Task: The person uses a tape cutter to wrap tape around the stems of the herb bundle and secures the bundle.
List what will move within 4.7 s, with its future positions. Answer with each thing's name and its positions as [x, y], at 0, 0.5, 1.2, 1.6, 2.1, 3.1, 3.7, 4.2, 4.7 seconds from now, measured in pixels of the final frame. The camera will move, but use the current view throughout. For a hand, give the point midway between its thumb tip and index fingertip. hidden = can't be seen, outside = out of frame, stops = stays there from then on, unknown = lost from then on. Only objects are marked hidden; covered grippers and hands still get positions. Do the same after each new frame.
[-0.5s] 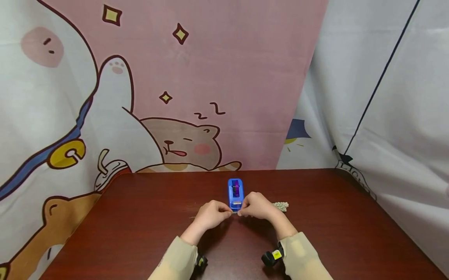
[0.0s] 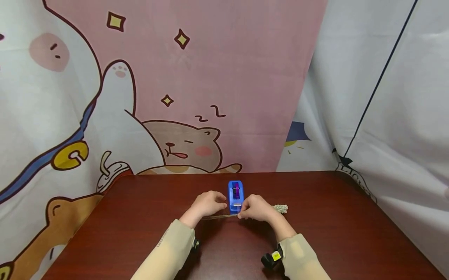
dried herb bundle with pale heads: [241, 215] [242, 215] [242, 216] [242, 216] [241, 219] [244, 209] [246, 205] stops
left hand: [231, 204] [237, 190] [238, 189] [238, 190] [237, 189] [233, 202] [233, 207] stops
right hand: [245, 218] [245, 218] [245, 219] [245, 219] [245, 222] [248, 212] [249, 205] [247, 206] [249, 210]

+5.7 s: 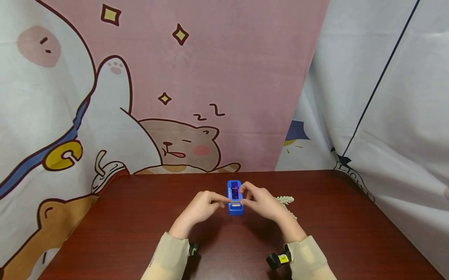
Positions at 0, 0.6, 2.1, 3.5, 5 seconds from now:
dried herb bundle with pale heads: [245, 203] [245, 203] [246, 203] [249, 223] [247, 226]
left hand: [231, 204] [230, 204] [232, 205] [227, 228] [225, 231]
right hand: [245, 199] [246, 206] [246, 206] [253, 226] [253, 228]

